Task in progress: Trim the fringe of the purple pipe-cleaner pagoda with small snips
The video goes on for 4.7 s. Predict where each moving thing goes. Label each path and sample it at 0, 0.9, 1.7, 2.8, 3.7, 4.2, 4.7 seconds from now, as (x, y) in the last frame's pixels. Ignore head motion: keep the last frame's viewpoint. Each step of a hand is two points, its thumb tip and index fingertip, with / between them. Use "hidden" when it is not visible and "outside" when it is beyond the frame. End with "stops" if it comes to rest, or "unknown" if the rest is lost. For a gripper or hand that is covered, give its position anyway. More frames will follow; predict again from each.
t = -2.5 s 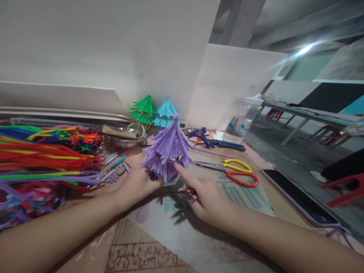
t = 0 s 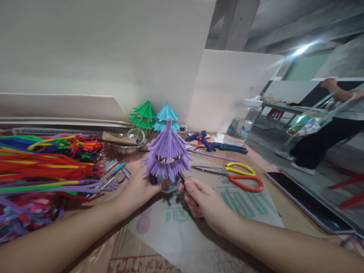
small dark snips: (183, 180) (184, 180) (183, 181) (180, 187) (182, 186) (186, 180) (187, 178)
left hand: (169, 177)/(166, 168) (171, 177)/(166, 164) (170, 177)/(165, 169) (169, 174)/(168, 169) (165, 174)/(166, 169) (161, 175)/(162, 161) (167, 178)/(166, 174)
right hand: (181, 178)/(181, 191) (185, 178)/(181, 190) (184, 180)/(181, 191) (180, 185)/(178, 198) (182, 186)/(180, 197) (187, 179)/(182, 191) (188, 179)/(182, 190)

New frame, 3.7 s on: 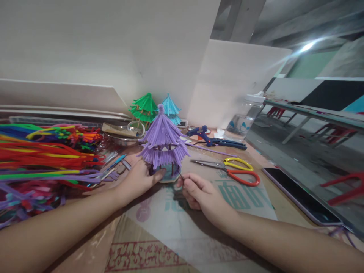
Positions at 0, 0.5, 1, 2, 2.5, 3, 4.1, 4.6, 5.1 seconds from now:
small dark snips: (181, 178) (185, 172) stops
left hand: (165, 167)/(165, 162) (160, 167)/(161, 155) (166, 171)/(166, 167) (165, 168)/(165, 164) (166, 169)/(166, 168) (167, 169)/(165, 171) (167, 169)/(165, 167) stops
right hand: (182, 178)/(179, 188) (187, 172)/(181, 183) stops

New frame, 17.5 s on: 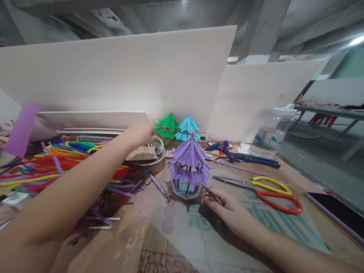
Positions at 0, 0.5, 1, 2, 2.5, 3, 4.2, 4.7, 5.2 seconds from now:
purple pipe-cleaner pagoda: (189, 165) (189, 165) (189, 165) (189, 165) (189, 165) (189, 165) (190, 163) (181, 160) (183, 159)
small dark snips: (213, 196) (212, 198) (211, 199) (208, 197) (207, 196) (210, 197) (212, 189) (215, 183) (212, 186)
light blue pipe-cleaner pagoda: (188, 127) (188, 127) (188, 127) (211, 131) (192, 126) stops
left hand: (159, 139)/(153, 139) (168, 133)/(172, 118) (168, 130)/(168, 115) (194, 139)/(194, 135) unknown
right hand: (199, 198)/(204, 206) (201, 200)/(203, 207) (201, 201)/(203, 208) (199, 199)/(198, 205) (199, 200)/(197, 205) (201, 200)/(201, 206) (214, 192)/(207, 198) (217, 185)/(211, 197) (214, 187)/(209, 198)

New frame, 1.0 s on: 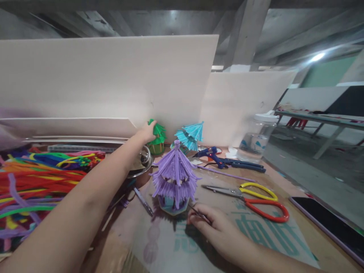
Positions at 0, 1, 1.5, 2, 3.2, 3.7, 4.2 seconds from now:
purple pipe-cleaner pagoda: (175, 177) (175, 177) (175, 177) (175, 177) (176, 175) (167, 172) (169, 171)
small dark snips: (200, 215) (197, 213) (196, 213) (199, 213) (201, 206) (203, 200) (200, 203)
light blue pipe-cleaner pagoda: (191, 136) (198, 139) (180, 134) stops
left hand: (156, 137)/(156, 122) (184, 147)/(183, 142) unknown
right hand: (189, 219)/(192, 228) (187, 217)/(186, 224) (187, 218)/(185, 224) (189, 219)/(190, 225) (201, 211)/(196, 216) (204, 204)/(199, 216) (202, 206)/(197, 217)

